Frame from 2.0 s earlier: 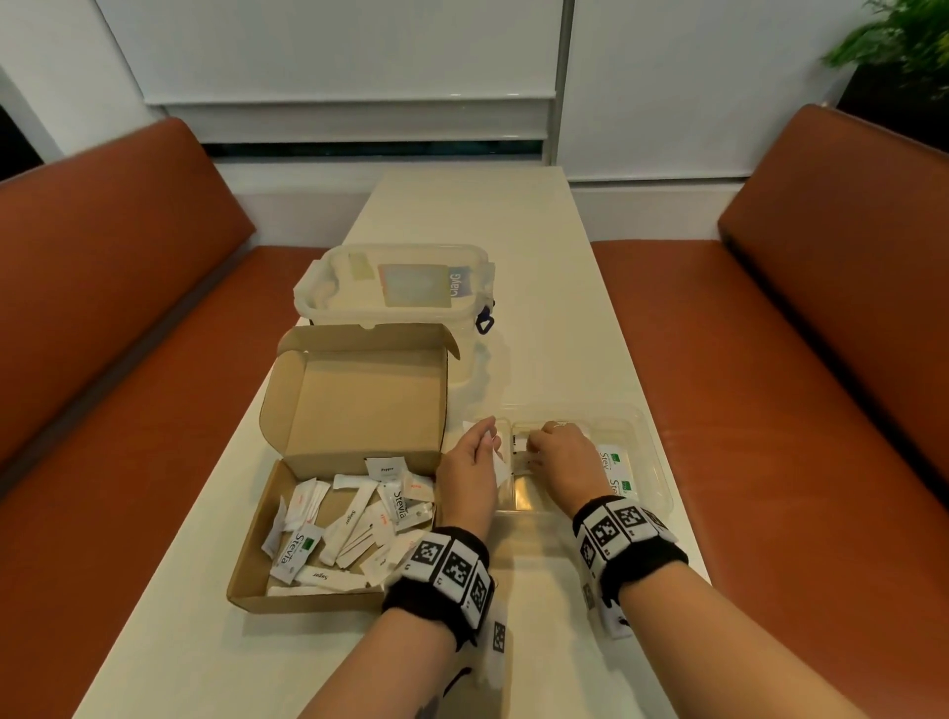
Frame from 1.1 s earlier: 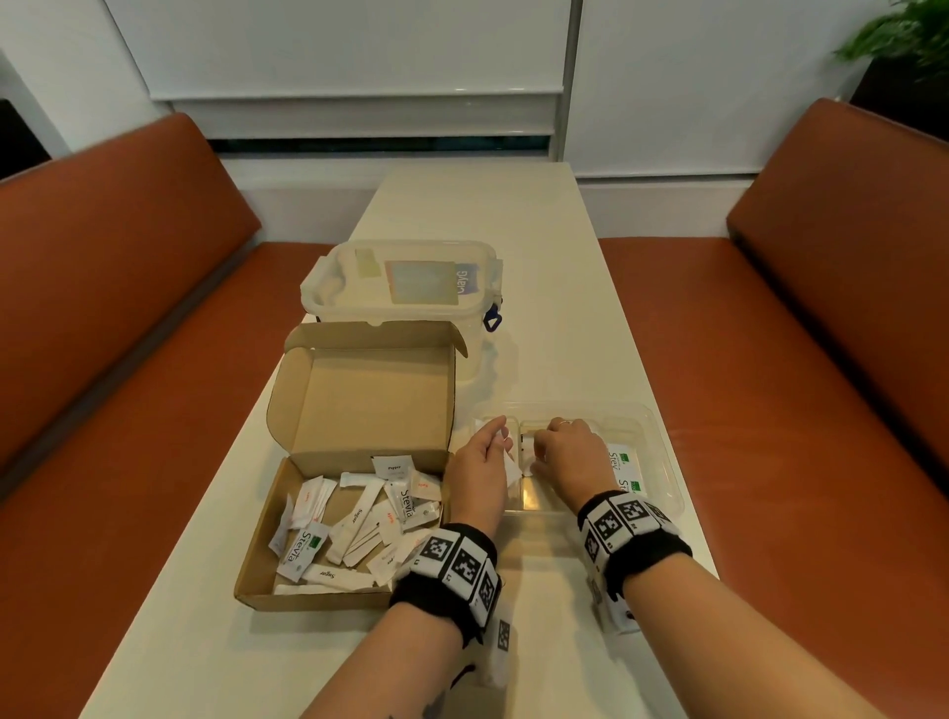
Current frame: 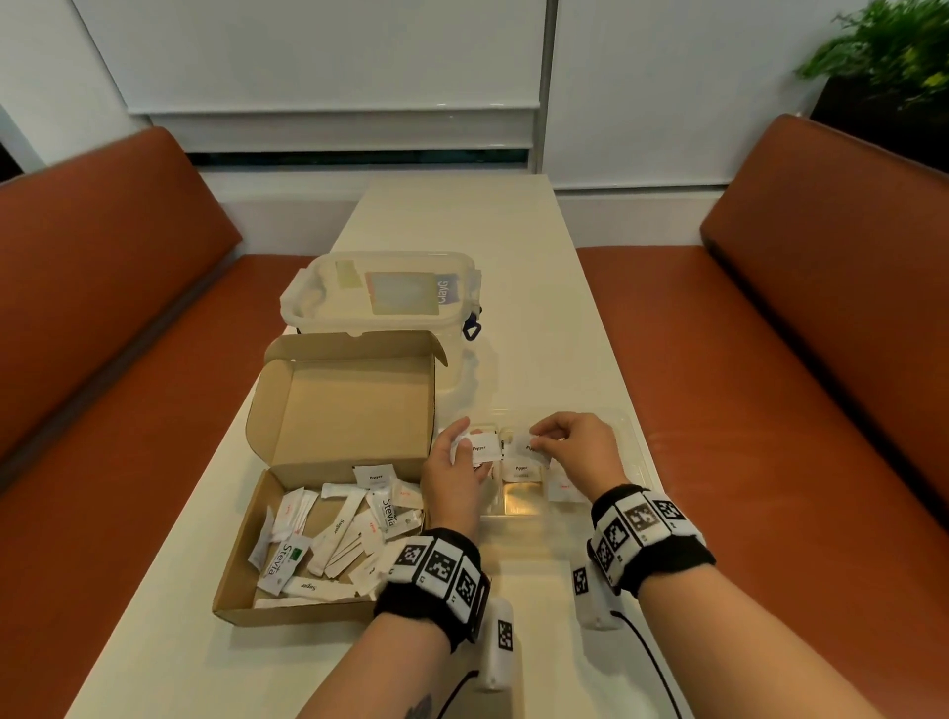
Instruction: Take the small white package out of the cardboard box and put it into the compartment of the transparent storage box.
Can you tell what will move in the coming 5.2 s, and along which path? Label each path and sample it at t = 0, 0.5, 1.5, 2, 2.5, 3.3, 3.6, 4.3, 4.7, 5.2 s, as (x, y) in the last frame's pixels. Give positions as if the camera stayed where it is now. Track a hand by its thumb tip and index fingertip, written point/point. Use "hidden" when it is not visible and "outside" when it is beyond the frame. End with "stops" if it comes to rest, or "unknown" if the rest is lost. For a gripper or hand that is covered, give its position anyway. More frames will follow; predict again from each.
small white packet: hidden hidden (515, 441) (516, 463) (516, 465) (518, 468) (518, 468) (518, 468) hidden hidden
small white packet: hidden hidden hidden hidden hidden hidden (492, 444) (516, 441) (516, 467) (515, 463)
left hand: (464, 439)/(472, 416) (468, 439)/(476, 417) (464, 442)/(474, 420) (461, 444)/(472, 418) (464, 446)/(480, 420) (480, 445)/(461, 398) (477, 433)/(494, 423) (471, 443)/(479, 418) (467, 446)/(477, 416) (471, 442)/(471, 404)
right hand: (534, 440)/(532, 433) (521, 461)/(519, 457) (523, 435)/(526, 433) (519, 454)/(526, 453) (520, 461)/(518, 448) (506, 444)/(508, 437) (499, 447)/(506, 443) (531, 442)/(530, 445) (522, 454)/(527, 456) (519, 460)/(528, 458)

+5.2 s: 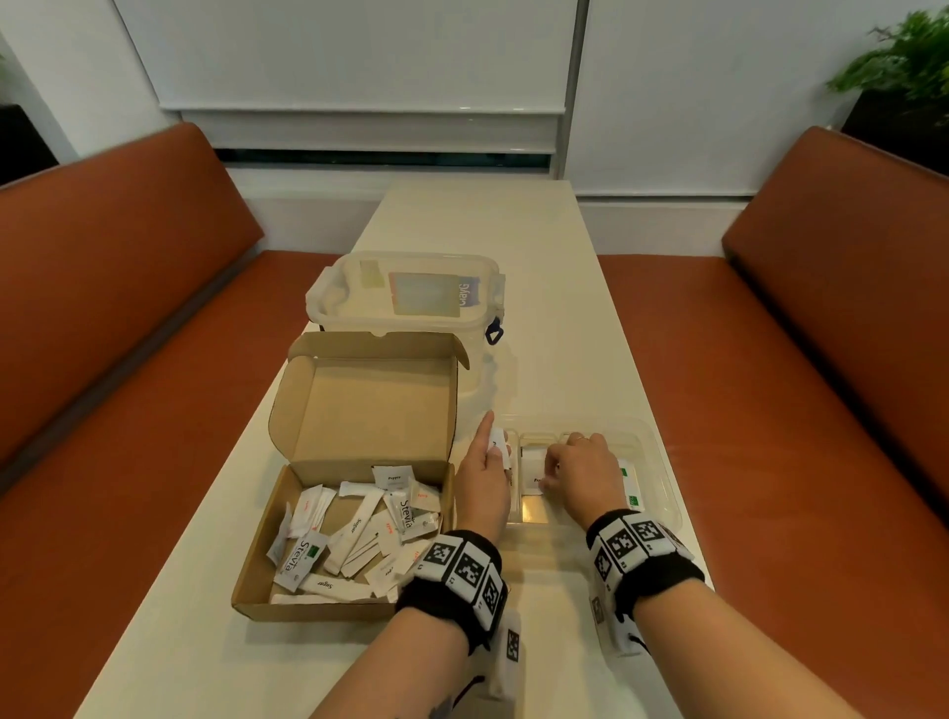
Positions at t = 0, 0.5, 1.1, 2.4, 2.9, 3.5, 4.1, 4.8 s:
small white packet: hidden (510, 431) (537, 477) hidden (538, 476) stops
second bunch of small white packets: hidden hidden hidden hidden hidden hidden (403, 517) (431, 464)
left hand: (491, 447)/(492, 408) (505, 440)/(495, 412) (460, 471)/(463, 435) (435, 436)/(442, 425) (273, 506)/(286, 497) (262, 520)/(285, 509) (260, 520)/(287, 505) (389, 429)/(397, 411)
right hand: (538, 467)/(546, 466) (520, 437)/(523, 438) (550, 463)/(545, 467) (467, 471)/(469, 468) (352, 550)/(355, 523) (360, 583)/(407, 508) (399, 526)/(402, 517) (422, 468)/(437, 428)

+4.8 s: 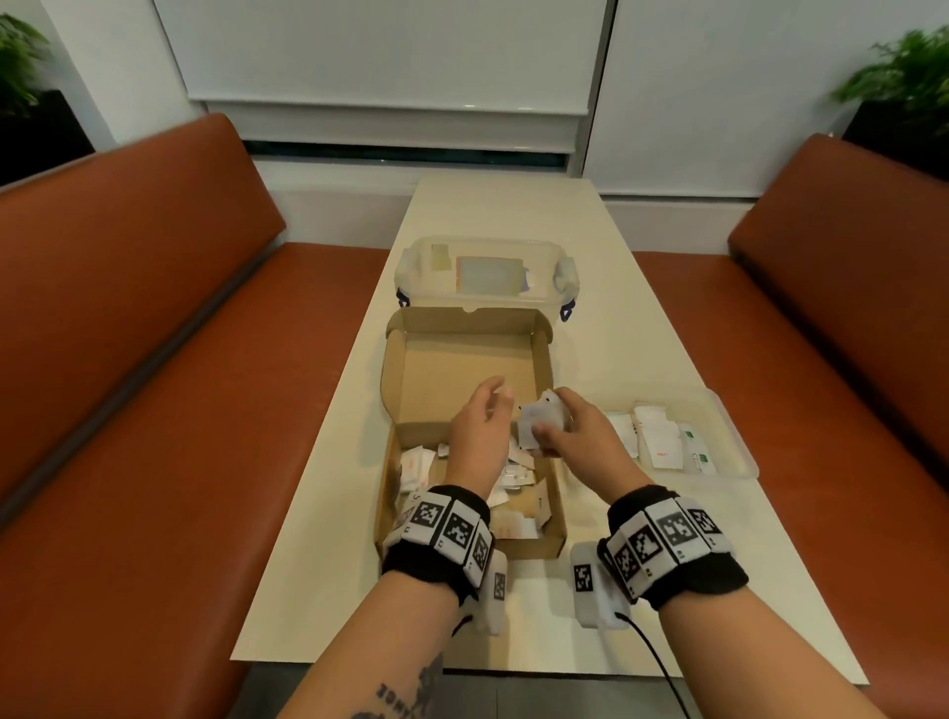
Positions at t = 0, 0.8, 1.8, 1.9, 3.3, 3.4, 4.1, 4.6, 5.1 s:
second bunch of small white packets: (540, 420) (647, 417) (642, 430) (639, 432) (581, 412) (582, 413) (590, 409) (589, 413) (583, 411)
small white packet: hidden hidden (665, 428) (661, 428) (608, 432) (607, 433) (629, 441) hidden hidden
small white packet: hidden hidden hidden hidden hidden hidden (607, 417) (624, 407) (616, 436)
left hand: (508, 386)/(506, 374) (638, 413)/(643, 404) (627, 418)/(641, 413) (643, 415)/(648, 415) (578, 425)/(581, 397) (579, 426)/(582, 398) (586, 418)/(584, 387) (575, 418)/(583, 397) (569, 418)/(573, 394)
right hand: (535, 422)/(541, 389) (654, 427)/(672, 410) (657, 412)/(654, 409) (648, 412)/(647, 409) (617, 443)/(615, 439) (615, 440)/(615, 437) (608, 415)/(623, 416) (635, 403)/(637, 404) (628, 424)/(627, 425)

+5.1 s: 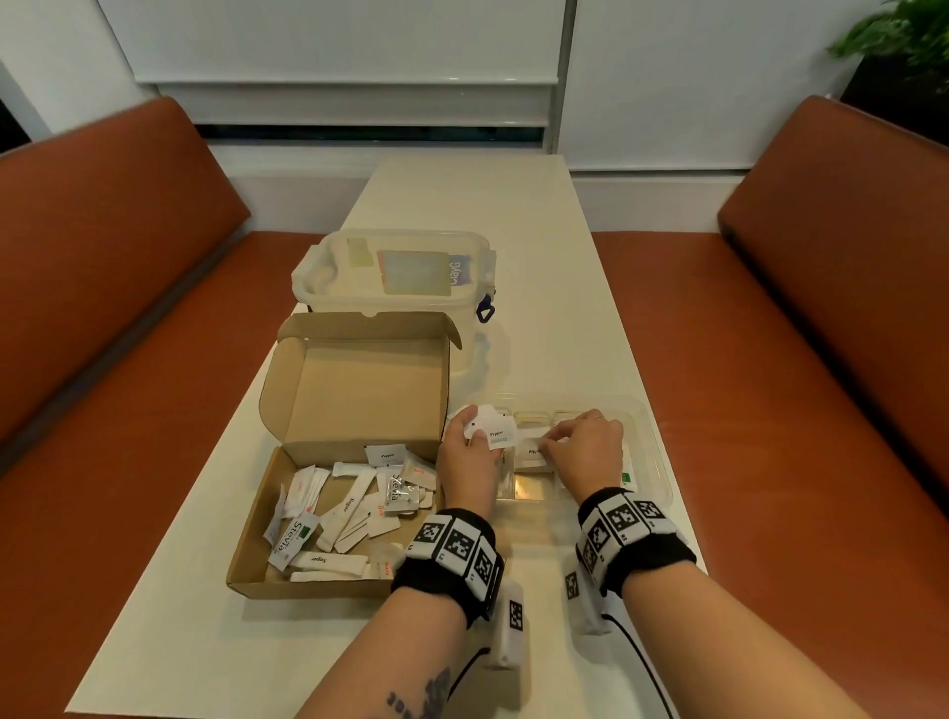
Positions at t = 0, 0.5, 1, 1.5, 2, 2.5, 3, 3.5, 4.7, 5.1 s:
small white packet: hidden hidden hidden (507, 435) (549, 430) (531, 460) (527, 450) (527, 450) (534, 462) hidden
small white packet: hidden hidden hidden hidden hidden hidden hidden hidden (546, 442) (531, 463)
left hand: (476, 432)/(480, 406) (479, 432)/(483, 406) (480, 434)/(494, 406) (484, 424)/(502, 412) (485, 428)/(491, 407) stops
right hand: (545, 437)/(547, 438) (541, 444)/(543, 434) (529, 431)/(534, 425) (507, 437)/(516, 432) (556, 427)/(558, 430) (536, 448)/(541, 449) (536, 450)/(533, 433) (532, 450)/(534, 439) (556, 430)/(559, 433) (535, 452)/(545, 455)

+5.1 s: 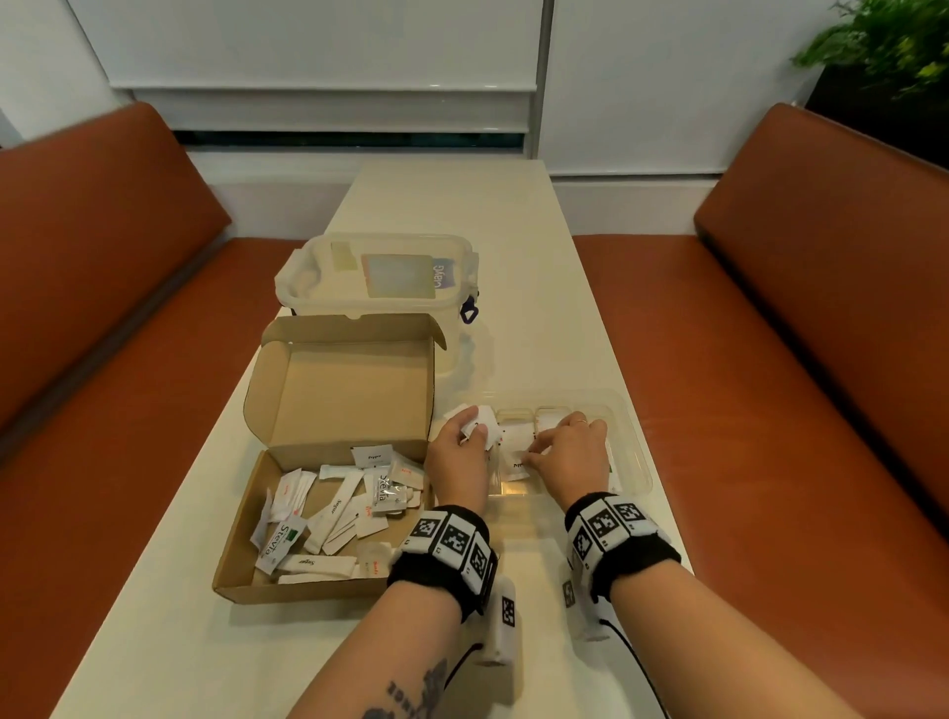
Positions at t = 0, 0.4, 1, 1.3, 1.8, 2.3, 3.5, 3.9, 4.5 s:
small white packet: hidden hidden hidden (497, 429) (508, 430) (517, 457) stops
small white packet with red print: hidden hidden hidden hidden hidden hidden hidden (498, 418) (547, 430)
right hand: (520, 449)/(531, 452) (517, 457)/(521, 445) (512, 443)/(520, 438) (500, 431)/(513, 430) (523, 427)/(525, 426) (529, 448)/(522, 445) (511, 439)/(510, 436) (497, 428)/(509, 421) (563, 427)/(554, 422)

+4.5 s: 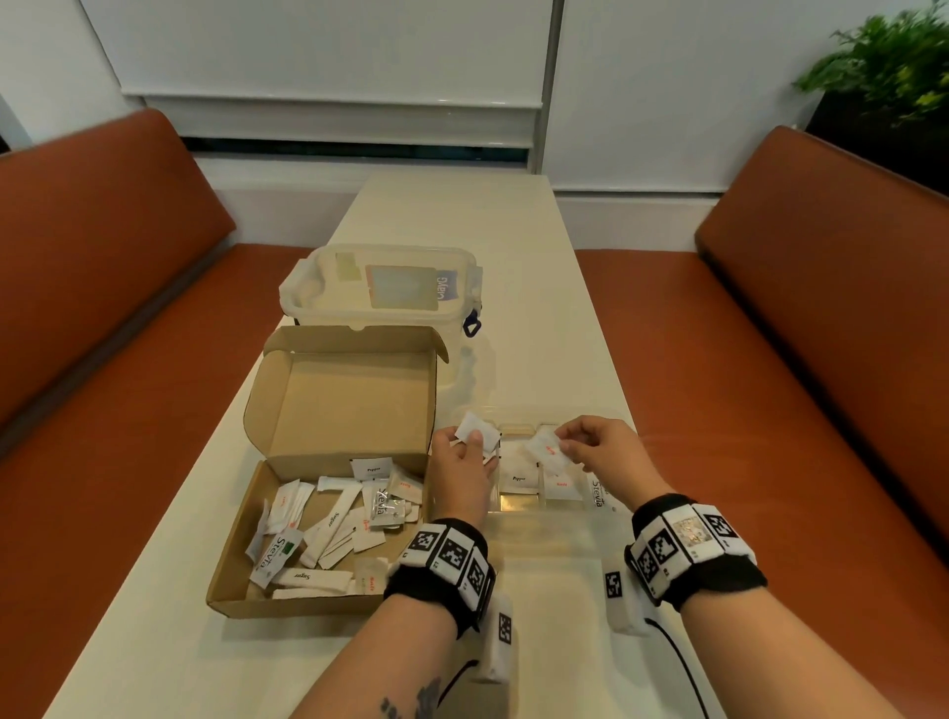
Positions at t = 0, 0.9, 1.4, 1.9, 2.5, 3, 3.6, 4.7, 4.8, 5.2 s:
second bunch of small white packets: (477, 434) (529, 431) hidden hidden hidden hidden hidden hidden hidden hidden
small white packet with red print: (547, 446) (547, 430) (553, 447) (558, 469) (555, 471) (555, 483) stops
small white packet: hidden hidden (522, 439) (509, 433) (510, 433) (522, 430) (511, 465) (512, 474) stops
left hand: (472, 429)/(468, 427) (534, 442)/(525, 421) (514, 441)/(513, 427) (500, 435)/(497, 424) (501, 438)/(499, 427) (509, 439)/(502, 418) (445, 484)/(453, 420) (285, 480)/(285, 443) (257, 496)/(254, 460) (238, 502)/(264, 468)
right hand: (563, 443)/(555, 438) (555, 432)/(559, 426) (563, 451)/(567, 446) (574, 461)/(573, 465) (556, 477)/(565, 471) (527, 428)/(524, 434) (520, 470)/(515, 460) (363, 500)/(364, 489) (349, 537)/(346, 510) (353, 575)/(353, 546)

